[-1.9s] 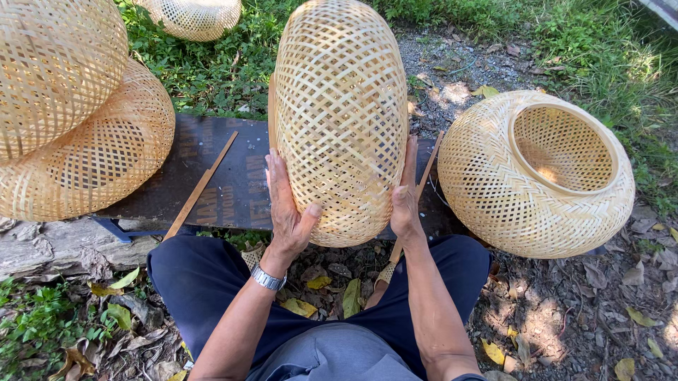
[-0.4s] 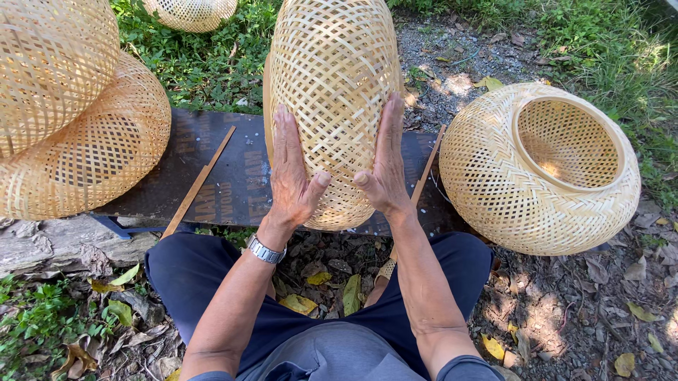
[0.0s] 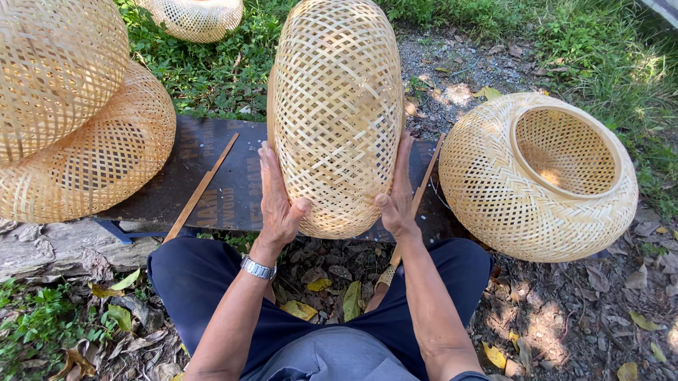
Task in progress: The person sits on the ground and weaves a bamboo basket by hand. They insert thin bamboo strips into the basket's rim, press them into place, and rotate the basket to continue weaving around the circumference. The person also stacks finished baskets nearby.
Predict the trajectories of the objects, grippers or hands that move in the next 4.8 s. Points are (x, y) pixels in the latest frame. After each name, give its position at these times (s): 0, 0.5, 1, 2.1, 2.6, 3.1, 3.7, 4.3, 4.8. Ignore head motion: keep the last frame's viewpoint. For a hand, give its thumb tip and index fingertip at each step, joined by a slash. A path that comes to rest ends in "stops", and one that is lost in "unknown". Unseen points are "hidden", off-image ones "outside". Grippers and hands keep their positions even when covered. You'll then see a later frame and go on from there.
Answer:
round woven bamboo basket: (337, 116) (339, 124) (339, 127) (322, 122) (333, 129) stops
left hand: (307, 198)/(265, 147) (300, 178)/(275, 120) (318, 181)/(293, 123) (282, 195)/(248, 142) (289, 180)/(267, 118) (309, 184)/(279, 122) (283, 185)/(257, 122) (282, 179)/(262, 121) (305, 186)/(279, 125)
right hand: (382, 198)/(407, 135) (388, 185)/(412, 113) (370, 187)/(399, 116) (399, 196)/(416, 128) (386, 188)/(407, 114) (367, 190)/(395, 119) (410, 178)/(420, 113) (391, 185)/(400, 113) (374, 188)/(394, 116)

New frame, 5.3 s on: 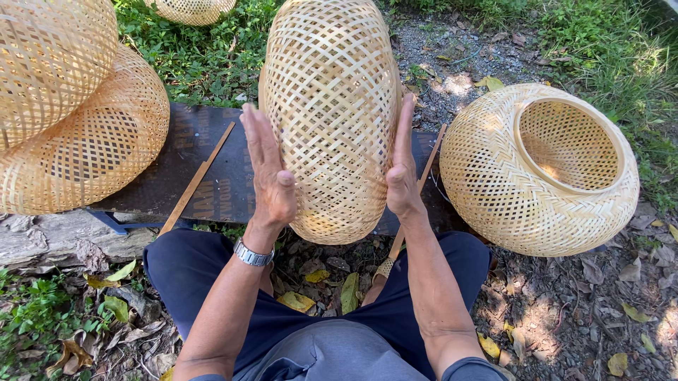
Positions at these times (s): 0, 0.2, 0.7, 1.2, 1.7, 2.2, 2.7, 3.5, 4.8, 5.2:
round woven bamboo basket: (331, 119) (317, 126) (329, 120) (328, 120) (329, 112) (326, 114) (328, 112) (331, 114) (337, 110) (336, 110)
left hand: (284, 171)/(259, 111) (278, 213)/(246, 152) (300, 173)/(267, 106) (316, 173)/(284, 103) (289, 208)/(257, 143) (295, 163)/(267, 98) (283, 119)/(264, 58) (294, 146)/(271, 81) (297, 152)/(271, 96) (296, 161)/(280, 95)
right hand: (400, 176)/(411, 103) (394, 209)/(412, 141) (381, 186)/(402, 104) (369, 185)/(394, 105) (387, 203)/(407, 130) (379, 174)/(399, 90) (389, 135)/(401, 68) (383, 167)/(393, 78) (393, 150)/(407, 82) (401, 161)/(404, 85)

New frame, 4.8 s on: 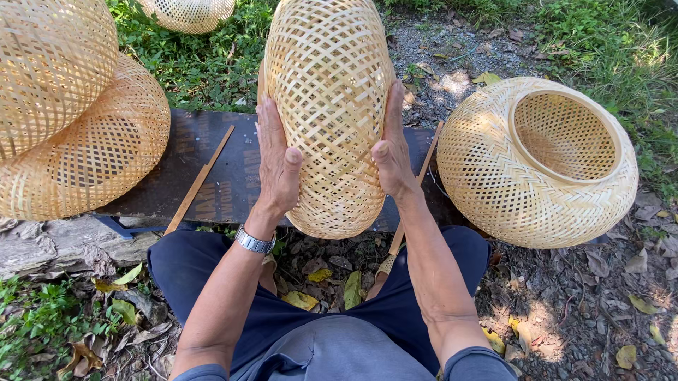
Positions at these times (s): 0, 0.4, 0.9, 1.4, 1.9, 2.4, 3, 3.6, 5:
left hand: (291, 153)/(266, 100) (290, 161)/(273, 99) (264, 170)/(241, 110) (278, 148)/(259, 91) (298, 144)/(269, 91) (296, 207)/(260, 146) (313, 176)/(274, 116) (291, 179)/(257, 128) (293, 182)/(257, 131)
right hand: (384, 148)/(396, 82) (392, 158)/(394, 85) (404, 162)/(411, 99) (389, 149)/(392, 74) (369, 150)/(385, 80) (366, 206)/(392, 136) (351, 181)/(375, 106) (364, 187)/(386, 114) (356, 190)/(378, 115)

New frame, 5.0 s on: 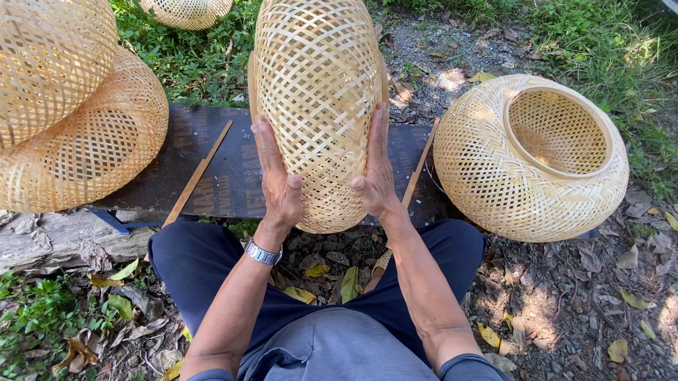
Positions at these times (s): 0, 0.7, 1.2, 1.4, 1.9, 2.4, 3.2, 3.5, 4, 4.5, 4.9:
left hand: (295, 177)/(259, 126) (284, 176)/(249, 123) (276, 162)/(255, 106) (300, 167)/(267, 108) (304, 155)/(272, 100) (274, 162)/(248, 113) (292, 150)/(268, 101) (257, 173)/(233, 122) (277, 141)/(255, 98) (269, 176)/(246, 135) (247, 90)/(241, 65)
right hand: (358, 185)/(379, 111) (379, 173)/(389, 106) (380, 161)/(382, 98) (367, 168)/(377, 99) (362, 161)/(372, 95) (374, 163)/(376, 103) (360, 153)/(370, 95) (393, 158)/(400, 98) (367, 143)/(378, 91) (384, 161)/(388, 115) (394, 74)/(386, 56)

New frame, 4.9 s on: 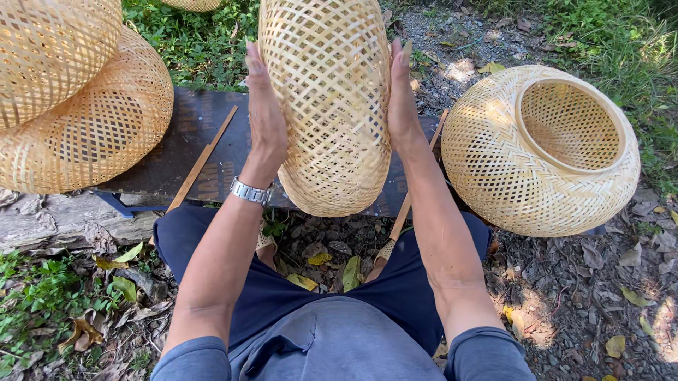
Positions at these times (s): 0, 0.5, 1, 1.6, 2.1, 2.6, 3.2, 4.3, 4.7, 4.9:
round woven bamboo basket: (324, 93) (303, 90) (328, 112) (309, 101) (286, 47) (304, 57) (311, 87) (339, 84) (351, 99) (352, 107)
left hand: (253, 70)/(246, 44) (224, 123)/(258, 101) (272, 147)/(282, 134) (235, 134)/(249, 118) (218, 118)/(230, 99) (249, 130)/(263, 111) (234, 131)/(254, 114) (252, 97)/(270, 86) (258, 86)/(281, 90) (274, 88)/(288, 98)
right hand: (404, 57)/(396, 39) (396, 56)/(354, 64) outside/(311, 42) outside/(302, 12) outside outside (343, 46)/(363, 80) (422, 26)/(409, 13) (424, 43)/(404, 39) (424, 50)/(406, 46)

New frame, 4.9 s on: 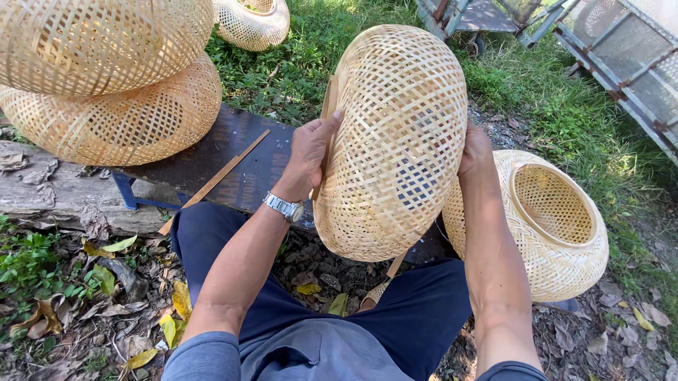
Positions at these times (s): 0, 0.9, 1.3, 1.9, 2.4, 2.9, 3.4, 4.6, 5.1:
round woven bamboo basket: (391, 143) (354, 108) (370, 83) (365, 80) (361, 118) (378, 155) (374, 131) outside outside
left hand: (338, 112)/(344, 124) (282, 108)/(296, 100) (285, 128)/(300, 115) (286, 130)/(298, 115) (281, 145)/(298, 131) (300, 148)/(312, 139) (317, 187)/(304, 164) outside outside
right hand: (455, 112)/(440, 106) (448, 103)/(411, 105) (574, 92)/(582, 75) (532, 80)/(543, 51) (402, 89)/(408, 117) (413, 104)/(405, 110) (425, 86)/(415, 91) outside outside

